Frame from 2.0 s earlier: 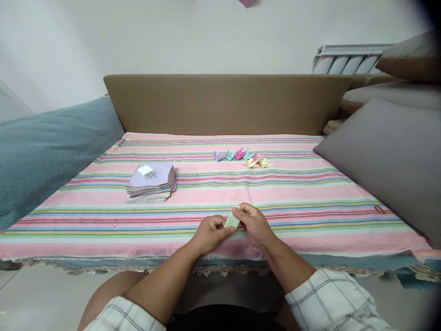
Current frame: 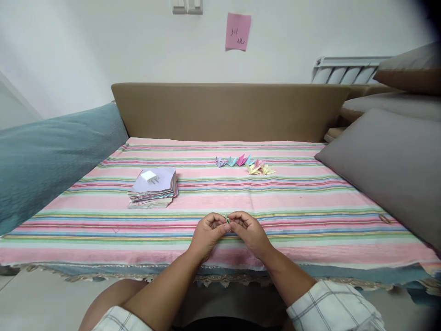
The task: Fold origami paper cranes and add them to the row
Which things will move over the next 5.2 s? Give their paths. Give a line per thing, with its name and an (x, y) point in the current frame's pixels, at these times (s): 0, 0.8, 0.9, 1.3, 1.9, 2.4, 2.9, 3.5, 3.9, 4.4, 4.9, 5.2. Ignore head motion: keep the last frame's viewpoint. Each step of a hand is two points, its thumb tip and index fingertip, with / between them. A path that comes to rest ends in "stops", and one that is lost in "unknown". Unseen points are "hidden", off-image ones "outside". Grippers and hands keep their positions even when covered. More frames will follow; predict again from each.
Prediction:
left hand: (231, 225)/(224, 222) (226, 219)/(223, 224) (226, 219)/(223, 225) (227, 219)/(226, 225) (225, 219)/(223, 224) (227, 218)/(226, 227) (228, 220)/(232, 231) (228, 217)/(230, 229) (226, 215)/(229, 227) (225, 214)/(229, 226) stops
right hand: (229, 224)/(229, 218) (230, 220)/(233, 226) (231, 219)/(235, 226) (232, 218)/(234, 215) (235, 213)/(231, 215) (233, 216)/(231, 223) (231, 215)/(229, 225) (232, 216)/(230, 226) (230, 216)/(229, 227) (233, 212)/(231, 225) stops

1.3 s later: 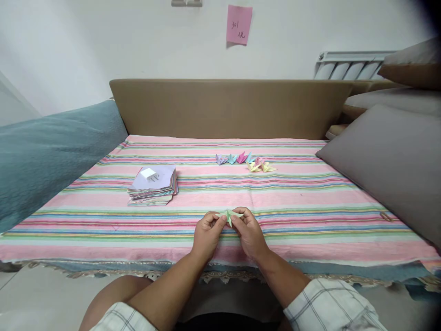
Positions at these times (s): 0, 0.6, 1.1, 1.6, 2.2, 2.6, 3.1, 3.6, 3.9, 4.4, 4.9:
right hand: (232, 216)/(234, 213) (235, 211)/(231, 212) (233, 214)/(231, 220) (231, 213)/(229, 223) (232, 213)/(230, 224) (230, 214)/(229, 224) (233, 210)/(231, 223) (232, 212)/(231, 224) (233, 210)/(231, 222) (235, 207)/(232, 225) (238, 207)/(234, 220)

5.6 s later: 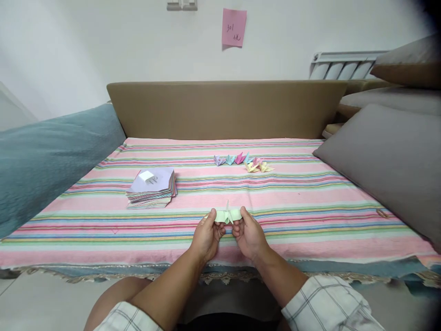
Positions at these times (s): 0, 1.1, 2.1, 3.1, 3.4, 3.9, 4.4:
light green origami crane: (228, 215) (240, 198) (237, 167) stops
left hand: (216, 207)/(219, 215) (207, 204)/(210, 214) (208, 204)/(210, 217) (187, 195)/(185, 198) (160, 195)/(156, 188) (158, 190)/(157, 190) (145, 185)/(148, 192)
right hand: (240, 206)/(237, 215) (247, 196)/(246, 202) (240, 165)/(240, 168) (263, 180)/(262, 187) (253, 202)/(253, 207) (245, 204)/(246, 212) (241, 206)/(242, 213)

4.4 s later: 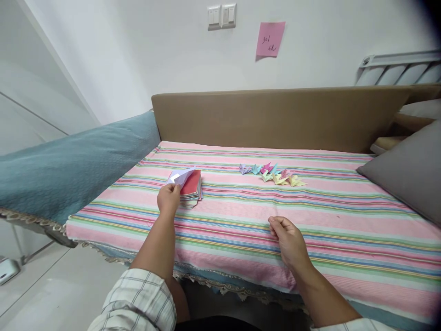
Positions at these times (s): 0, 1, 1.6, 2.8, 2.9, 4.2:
red paper sheet: (192, 182) (192, 182) hidden (187, 186) (187, 186) (223, 194)
left hand: (178, 185)/(179, 190) (185, 192)/(187, 192) (189, 190)/(189, 191) (186, 191)/(184, 186) (186, 191)/(185, 190) (189, 188)/(187, 177)
right hand: (271, 219)/(271, 226) (270, 219)/(270, 229) (270, 220)/(271, 231) (194, 189)/(193, 190) (194, 189)/(194, 189) (240, 207)/(236, 207)

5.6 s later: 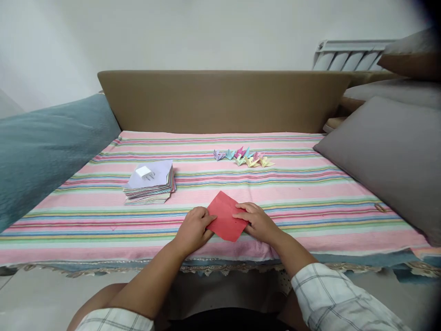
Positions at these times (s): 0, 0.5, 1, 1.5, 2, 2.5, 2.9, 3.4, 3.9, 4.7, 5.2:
red paper sheet: (227, 216) (224, 208) (224, 210) (223, 208) (223, 209) (225, 208) (224, 209) (224, 209) (223, 207) (223, 209) (222, 211)
left hand: (213, 227)/(217, 218) (205, 218)/(199, 222) (203, 217)/(197, 222) (235, 250)/(232, 220) (234, 248)/(230, 219) (232, 243)/(227, 226) (233, 245)/(230, 220) (233, 246)/(229, 220) (233, 246)/(234, 217) (229, 247)/(225, 219) (210, 238)/(203, 233)
right hand: (240, 224)/(232, 217) (246, 212)/(245, 215) (245, 212)/(251, 218) (245, 213)/(250, 218) (245, 212)/(252, 219) (232, 236)/(222, 227) (238, 232)/(230, 221) (240, 231)/(234, 224) (241, 226)/(239, 216) (240, 225)/(233, 218) (241, 225)/(233, 219)

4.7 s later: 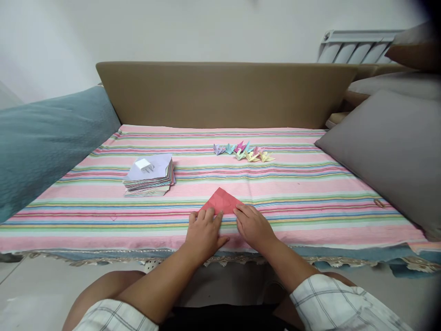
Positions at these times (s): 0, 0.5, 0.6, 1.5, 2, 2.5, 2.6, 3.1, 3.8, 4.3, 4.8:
red paper sheet: (221, 202) (220, 204) (220, 204) (221, 203) (221, 204) (223, 203) (222, 203) (225, 203) (228, 204) (226, 211) (223, 207)
left hand: (227, 238)/(223, 211) (208, 229)/(202, 224) (205, 229)/(198, 225) (222, 235)/(218, 212) (202, 219)/(195, 223) (202, 214)/(202, 212) (201, 212)/(202, 213) (204, 203)/(205, 205) (219, 229)/(220, 213) (214, 220)/(218, 218) (203, 216)/(202, 215)
right hand: (238, 218)/(232, 211) (239, 217)/(232, 211) (239, 218)/(232, 212) (240, 217)/(237, 213) (249, 212)/(254, 216) (249, 212)/(250, 211) (250, 212)/(251, 214) (252, 217)/(244, 217) (230, 229)/(224, 228) (238, 224)/(232, 212) (246, 214)/(241, 212)

